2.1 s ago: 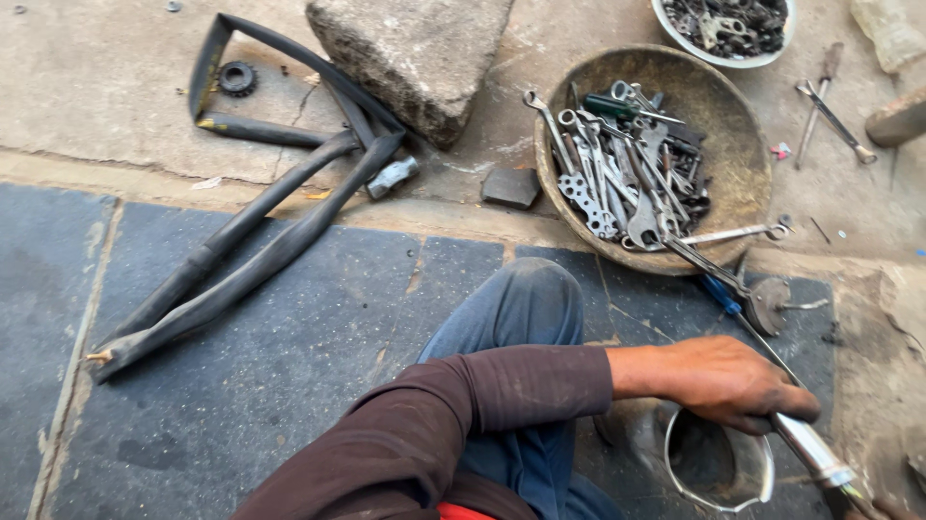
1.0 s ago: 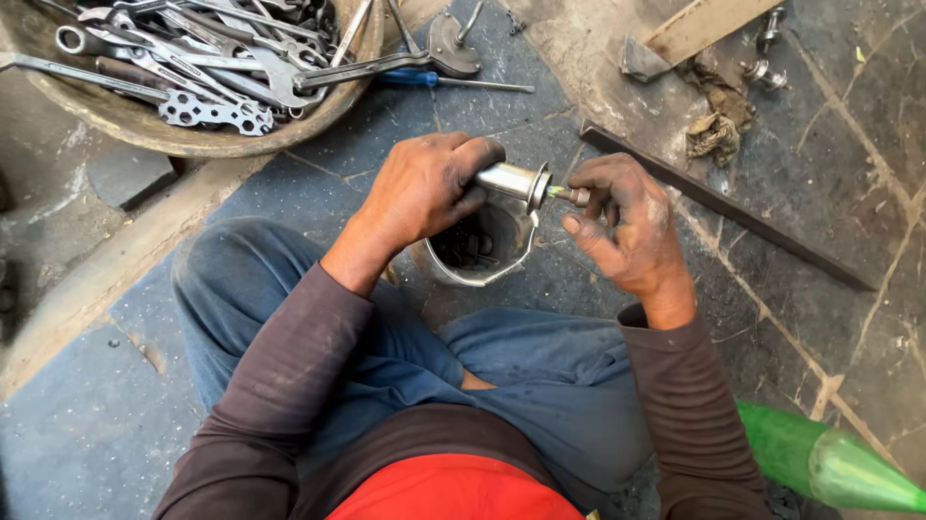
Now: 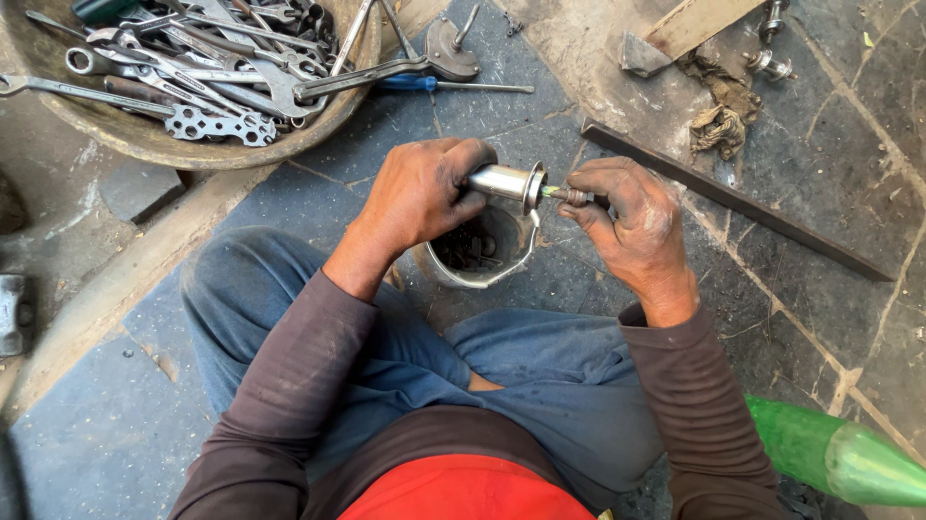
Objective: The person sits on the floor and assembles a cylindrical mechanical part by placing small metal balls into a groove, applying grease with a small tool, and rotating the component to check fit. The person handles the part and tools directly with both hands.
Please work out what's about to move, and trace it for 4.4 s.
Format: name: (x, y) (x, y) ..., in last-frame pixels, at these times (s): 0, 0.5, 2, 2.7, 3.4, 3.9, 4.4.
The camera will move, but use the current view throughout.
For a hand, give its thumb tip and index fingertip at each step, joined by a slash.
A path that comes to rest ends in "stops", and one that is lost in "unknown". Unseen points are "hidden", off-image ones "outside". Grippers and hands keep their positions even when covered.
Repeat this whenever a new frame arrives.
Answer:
chrome bicycle wheel hub with axle: (499, 181) (496, 182) (508, 186) (509, 187) (509, 191) (508, 194) (545, 206)
left hand: (481, 197)/(486, 160) (480, 199)/(477, 163) (486, 208)/(488, 169) (486, 208)/(491, 171) (487, 210)/(493, 173) (493, 213)/(497, 174) (474, 155)/(493, 134)
right hand: (559, 206)/(578, 180) (558, 207)/(576, 182) (566, 219)/(586, 189) (574, 223)/(590, 190) (580, 222)/(589, 201) (575, 219)/(578, 212) (614, 231)/(597, 239)

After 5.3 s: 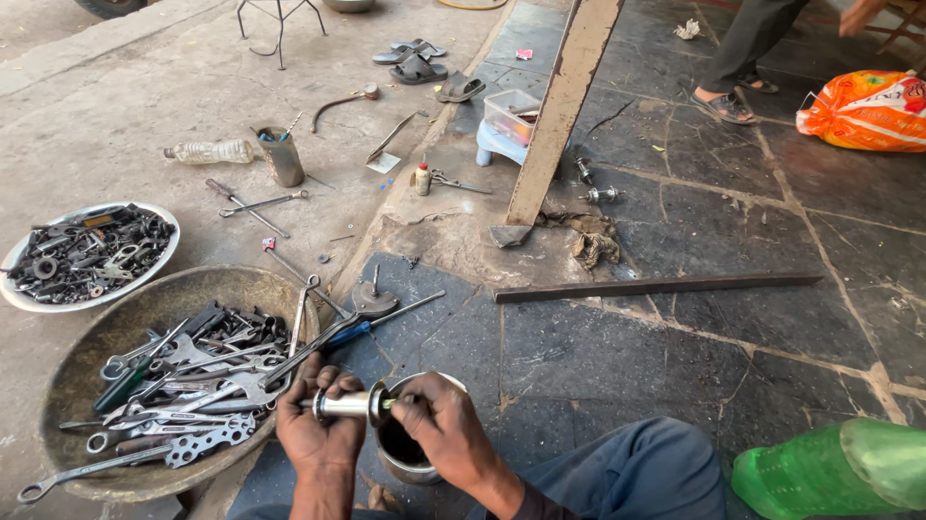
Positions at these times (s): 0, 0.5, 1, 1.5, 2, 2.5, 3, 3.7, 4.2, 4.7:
chrome bicycle wheel hub with axle: (350, 404) (408, 412) (440, 437) (405, 429) (395, 432) (403, 444) stops
left hand: (298, 380)/(315, 357) (350, 374)/(364, 361) (372, 396)/(385, 383) (346, 398)/(355, 385) (336, 402)/(345, 391) (331, 412)/(350, 399) stops
right hand: (399, 406)/(402, 404) (467, 431)/(476, 421) (515, 453)/(512, 447) (461, 452)/(465, 429) (451, 435)/(457, 446) (466, 455)/(472, 449) (458, 470)/(467, 444) (476, 428)/(461, 434) (461, 462)/(473, 456) (466, 450)/(462, 443)

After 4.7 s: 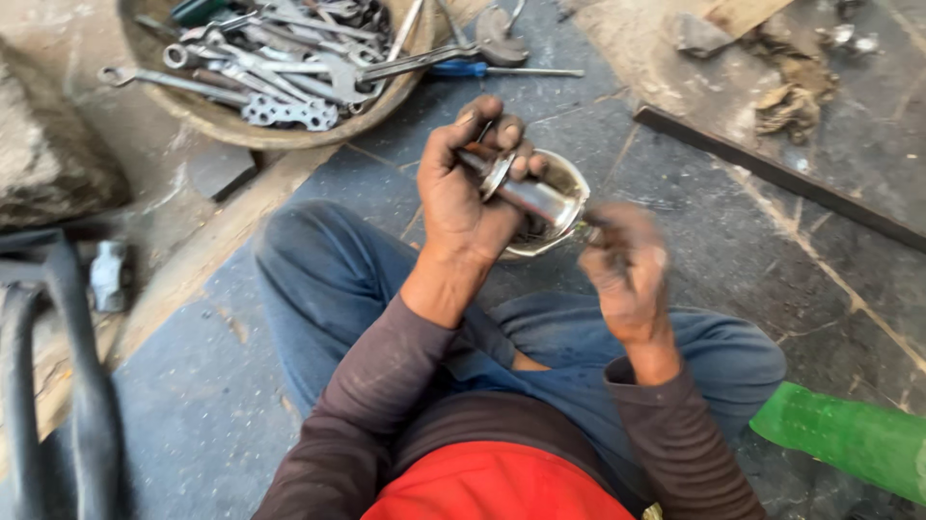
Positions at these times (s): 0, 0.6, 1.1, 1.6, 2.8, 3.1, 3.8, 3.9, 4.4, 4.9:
left hand: (468, 120)/(493, 110) (469, 125)/(493, 110) (471, 118)/(492, 103) (483, 116)/(500, 105) (477, 121)/(496, 114) (480, 127)/(500, 120) (474, 136)/(490, 130) (474, 137)/(490, 129) (481, 139)/(497, 131) (478, 132)/(497, 135)
right hand: (605, 238)/(588, 229) (603, 235)/(591, 211) (613, 203)/(592, 226) (623, 202)/(594, 210) (606, 232)/(603, 213) (617, 220)/(590, 234) (606, 224)/(590, 226) (613, 224)/(593, 229) (618, 215)/(585, 248) (581, 261)/(600, 233)

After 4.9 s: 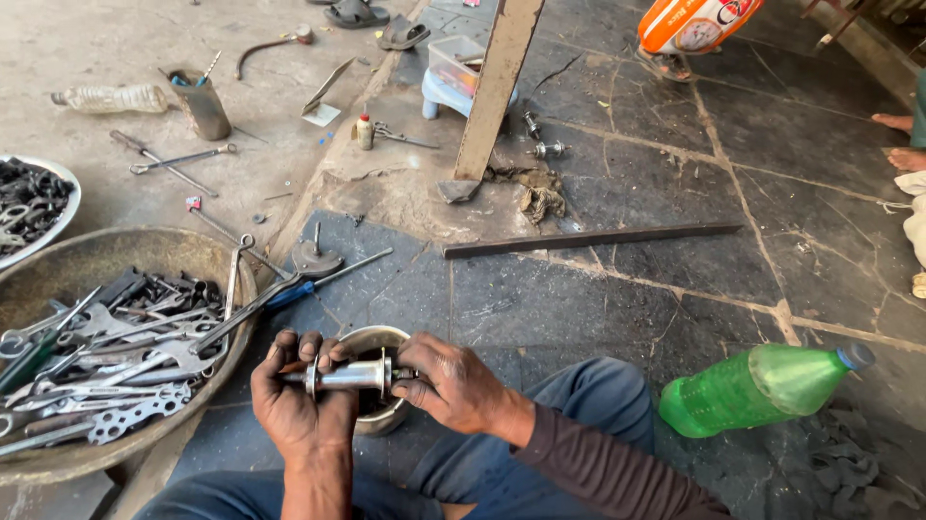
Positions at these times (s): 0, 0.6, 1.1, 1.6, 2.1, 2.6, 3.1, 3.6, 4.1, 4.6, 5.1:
chrome bicycle wheel hub with axle: (352, 376) (339, 376) (342, 379) (336, 382) (343, 378) (359, 381) (362, 386) (370, 385) (365, 383) (378, 383) (379, 380)
left hand: (268, 349)/(286, 342) (294, 347)/(281, 318) (299, 352)/(283, 324) (294, 355)/(275, 340) (306, 353)/(285, 342) (317, 355)/(304, 331) (323, 356)/(307, 335) (334, 351)/(317, 334) (326, 353)/(308, 335) (340, 346)/(325, 332) (338, 348)/(323, 331)
right hand: (399, 395)/(406, 365) (397, 345)/(398, 385) (409, 376)/(405, 389) (399, 397)/(406, 374) (400, 371)/(399, 383) (407, 364)/(406, 384) (401, 385)/(405, 397) (415, 368)/(411, 396) (413, 377)/(412, 390) (420, 386)/(419, 396) (426, 367)/(425, 383)

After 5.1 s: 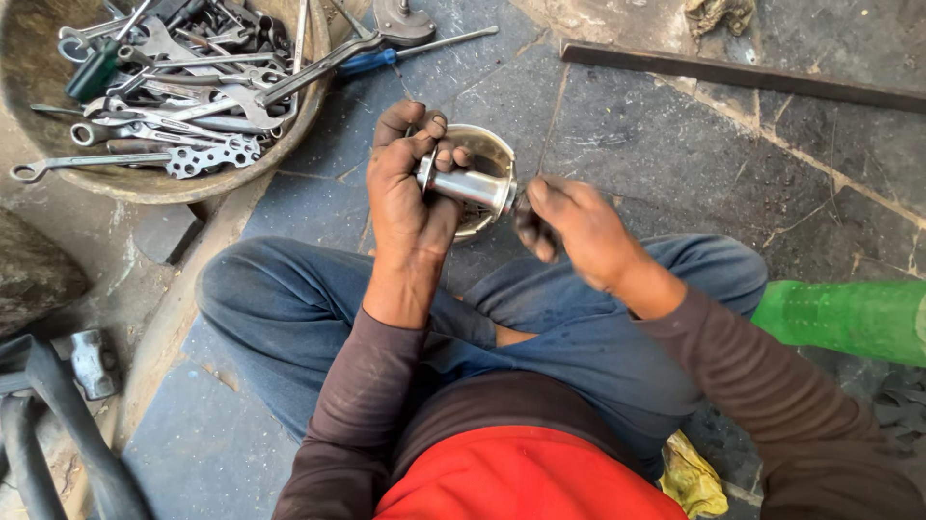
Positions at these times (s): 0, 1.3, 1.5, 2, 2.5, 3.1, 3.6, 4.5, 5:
right hand: (528, 186)/(518, 204) (520, 210)/(523, 216) (522, 213)/(536, 195) (519, 218)/(526, 212) (525, 226)/(543, 202) (524, 214)/(542, 180) (522, 206)/(542, 185) (520, 181)/(516, 202) (508, 198)/(510, 195)

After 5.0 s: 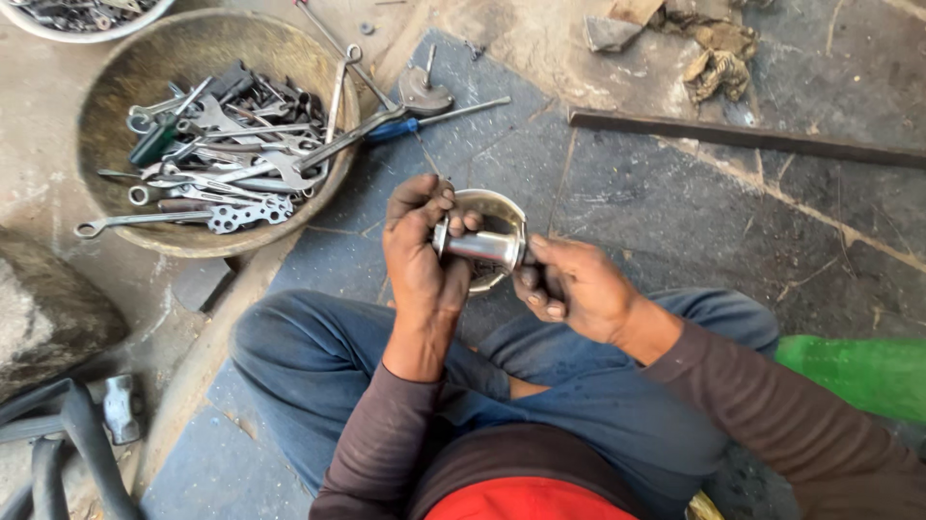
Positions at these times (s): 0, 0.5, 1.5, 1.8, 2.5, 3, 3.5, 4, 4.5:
right hand: (520, 265)/(522, 261) (537, 251)/(542, 246) (527, 248)/(533, 242) (514, 260)/(522, 248) (519, 255)/(522, 264) (536, 259)/(531, 265) (533, 273)/(542, 251) (532, 265)/(535, 258) (531, 262)/(532, 261)

